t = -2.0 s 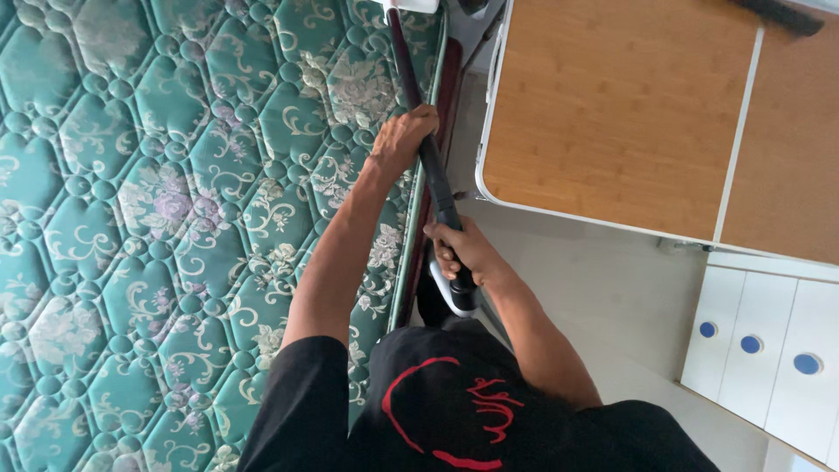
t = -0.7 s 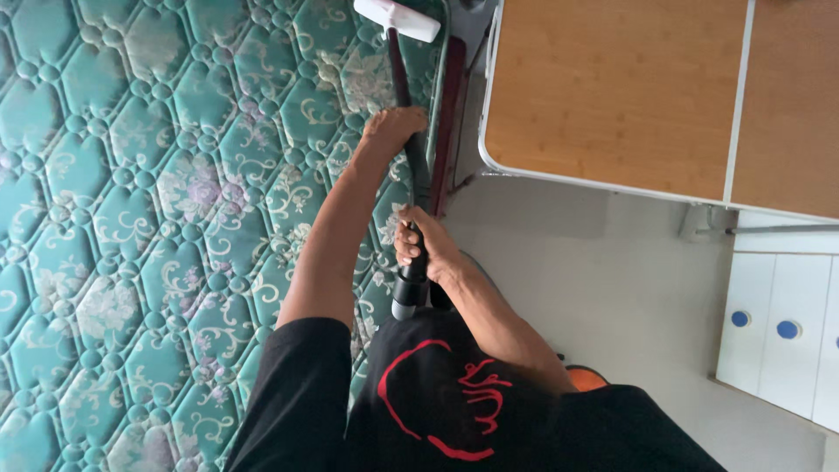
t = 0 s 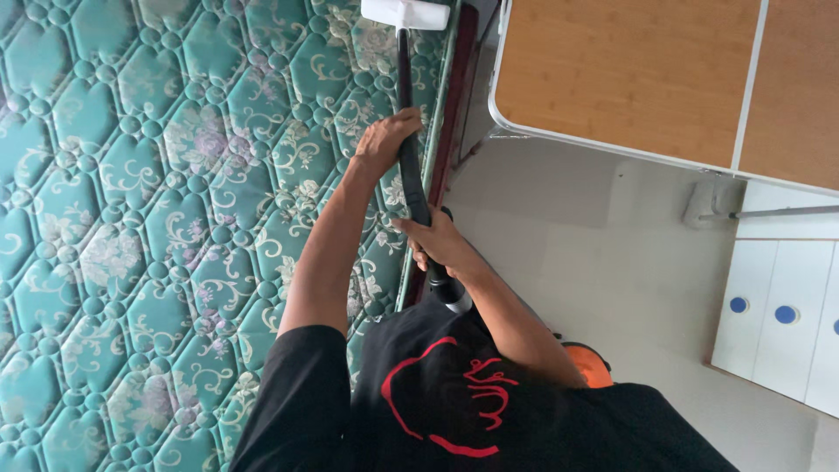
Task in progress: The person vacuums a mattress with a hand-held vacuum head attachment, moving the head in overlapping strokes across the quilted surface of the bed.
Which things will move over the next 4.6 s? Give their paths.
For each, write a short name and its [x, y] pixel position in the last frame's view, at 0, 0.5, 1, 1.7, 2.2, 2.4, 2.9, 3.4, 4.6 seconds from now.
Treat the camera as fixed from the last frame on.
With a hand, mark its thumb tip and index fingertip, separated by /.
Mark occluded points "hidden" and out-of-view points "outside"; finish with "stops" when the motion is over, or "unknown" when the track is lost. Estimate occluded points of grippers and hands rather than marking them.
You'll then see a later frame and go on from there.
black vacuum wand with white head: [409, 155] [430, 74] [432, 47] [424, 121] [425, 69] [426, 51] [435, 48] [427, 135] [441, 113]
left hand: [404, 141]/[420, 126] [419, 66]/[442, 57] [421, 47]/[443, 34] [413, 108]/[435, 95] [420, 59]/[434, 53] [424, 38]/[432, 37] [428, 34]/[440, 29] [423, 104]/[438, 94] [431, 86]/[446, 75]
right hand: [394, 222]/[406, 224] [417, 129]/[430, 144] [418, 107]/[432, 122] [412, 183]/[423, 187] [413, 125]/[426, 137] [415, 109]/[424, 117] [423, 100]/[441, 119] [408, 185]/[426, 202] [437, 153]/[443, 171]

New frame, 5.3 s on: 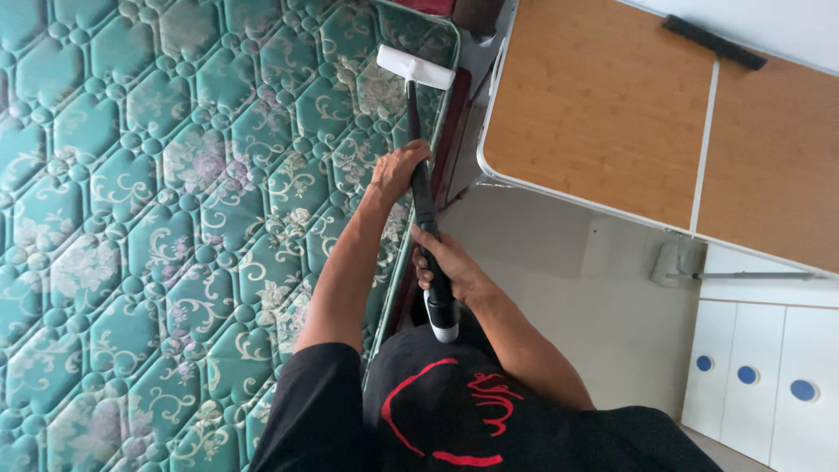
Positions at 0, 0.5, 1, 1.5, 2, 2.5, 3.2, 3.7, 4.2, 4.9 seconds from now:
black vacuum wand with white head: [422, 194] [393, 309] [390, 330] [413, 239] [427, 195] [416, 270] [407, 392] [411, 305] [416, 231] [383, 374]
left hand: [414, 166]/[429, 156] [389, 271]/[404, 261] [388, 284]/[403, 276] [410, 204]/[423, 195] [416, 172]/[433, 159] [409, 240]/[422, 227] [401, 345]/[414, 334] [405, 269]/[418, 257] [409, 201]/[421, 189] [377, 300]/[391, 285]
right hand: [413, 228]/[420, 246] [383, 361]/[390, 373] [381, 384]/[386, 396] [409, 278]/[409, 291] [424, 235]/[428, 249] [413, 317]/[413, 326] [406, 455]/[410, 458] [410, 355]/[405, 364] [415, 269]/[413, 281] [385, 436]/[354, 435]

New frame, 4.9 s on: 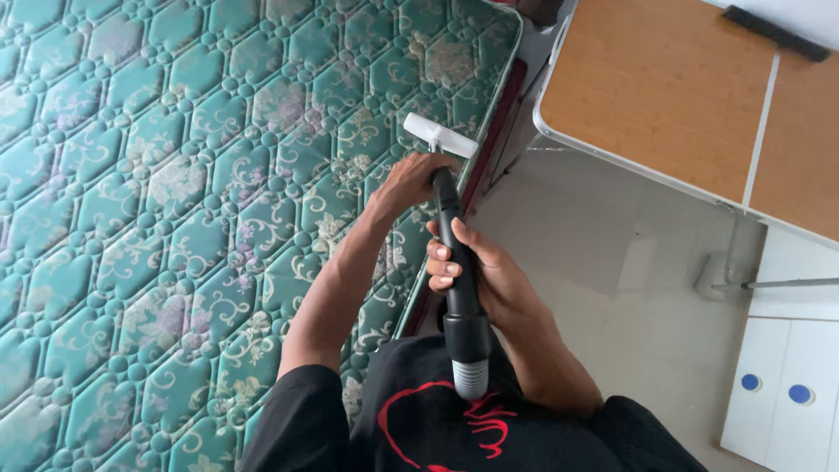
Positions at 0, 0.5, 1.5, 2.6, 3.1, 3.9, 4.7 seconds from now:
black vacuum wand with white head: [450, 220] [451, 249] [460, 170] [461, 268] [460, 198] [444, 165] [424, 290]
left hand: [442, 183]/[457, 167] [441, 211]/[450, 201] [451, 154]/[468, 137] [446, 220]/[454, 215] [446, 174]/[455, 165] [438, 146]/[454, 131] [417, 242]/[433, 222]
right hand: [462, 219]/[432, 227] [456, 265]/[431, 266] [454, 211]/[477, 165] [438, 329]/[479, 252] [446, 240]/[474, 185] [429, 209]/[450, 162] [419, 329]/[411, 281]

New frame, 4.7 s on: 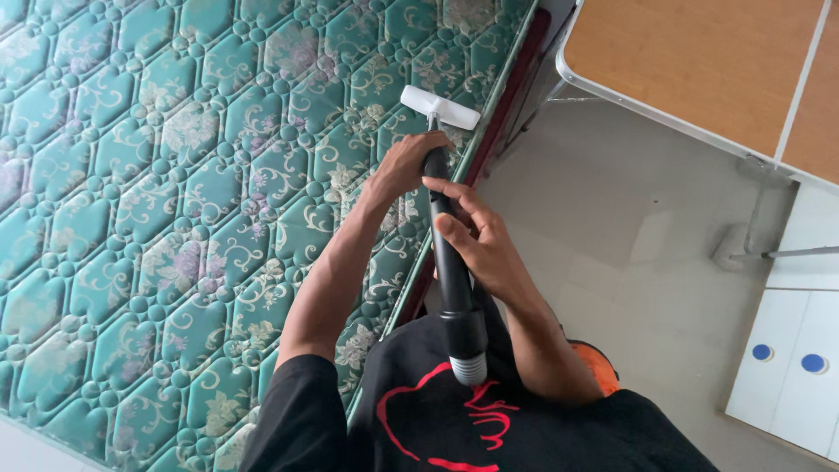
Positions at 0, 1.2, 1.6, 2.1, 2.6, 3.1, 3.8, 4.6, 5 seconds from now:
black vacuum wand with white head: [440, 207] [476, 140] [478, 171] [477, 185] [467, 181] [471, 164] [430, 215] [415, 206] [417, 189]
left hand: [433, 169]/[451, 148] [470, 121]/[487, 102] [465, 134]/[482, 118] [467, 147]/[477, 136] [459, 146]/[472, 135] [463, 148]/[482, 131] [422, 172]/[435, 160] [408, 177]/[426, 161] [415, 176]/[435, 155]
right hand: [437, 221]/[429, 185] [468, 150]/[467, 126] [486, 155]/[471, 138] [489, 167]/[471, 151] [466, 177]/[458, 164] [455, 188]/[459, 165] [434, 213]/[418, 195] [405, 222]/[398, 206] [396, 222]/[401, 203]

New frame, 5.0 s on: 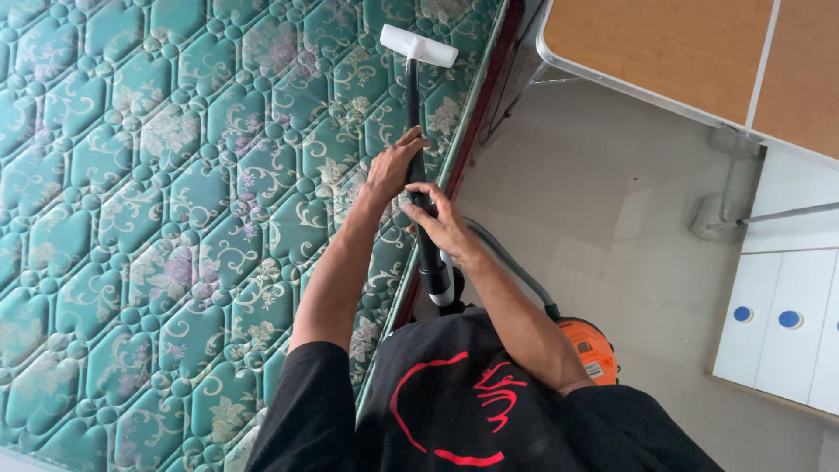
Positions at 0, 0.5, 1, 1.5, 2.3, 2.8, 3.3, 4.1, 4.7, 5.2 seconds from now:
black vacuum wand with white head: [417, 173] [422, 198] [406, 228] [413, 174] [435, 120] [409, 198] [410, 176] [404, 131] [388, 122] [384, 179]
left hand: [412, 162]/[430, 139] [412, 164]/[425, 145] [399, 197]/[408, 179] [405, 157]/[416, 135] [422, 102]/[432, 82] [395, 175]/[407, 154] [397, 156]/[406, 137] [389, 119]/[400, 97] [384, 116]/[395, 88] [373, 156]/[383, 121]
right hand: [401, 205]/[403, 186] [414, 210]/[404, 185] [403, 245]/[387, 223] [409, 187]/[398, 178] [442, 111]/[425, 107] [430, 198]/[396, 198] [419, 169]/[397, 173] [403, 131]/[392, 132] [383, 146]/[379, 141] [387, 178]/[363, 171]

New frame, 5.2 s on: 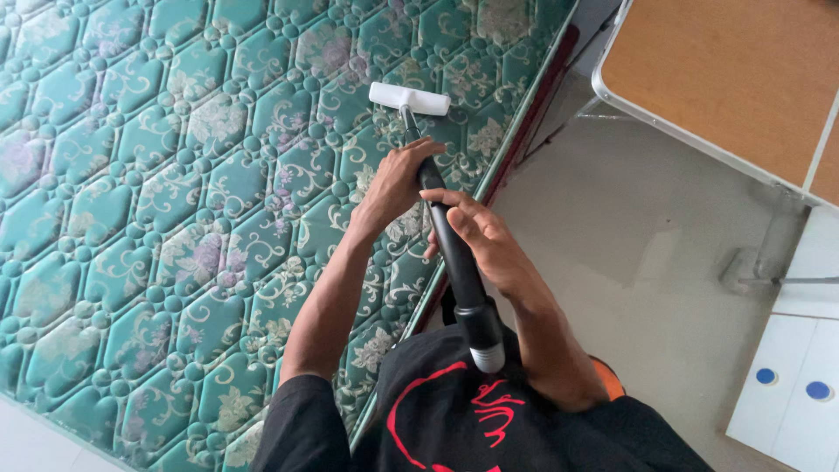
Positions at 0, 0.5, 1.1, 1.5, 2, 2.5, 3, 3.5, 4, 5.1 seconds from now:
black vacuum wand with white head: [439, 205] [426, 230] [433, 162] [444, 148] [441, 224] [438, 237] [444, 179] [461, 152] [461, 228] [419, 164]
left hand: [426, 176]/[442, 144] [431, 216]/[439, 188] [426, 161]/[443, 138] [430, 140]/[447, 111] [446, 189]/[438, 167] [447, 204]/[442, 182] [436, 163]/[439, 114] [449, 137]/[459, 108] [450, 200]/[450, 184] [411, 168]/[422, 125]
right hand: [453, 212]/[424, 197] [430, 243]/[411, 236] [426, 191]/[426, 190] [441, 169]/[438, 165] [461, 227]/[430, 228] [448, 253]/[425, 250] [449, 196]/[435, 198] [465, 164]/[453, 163] [467, 265]/[452, 249] [416, 206]/[412, 191]

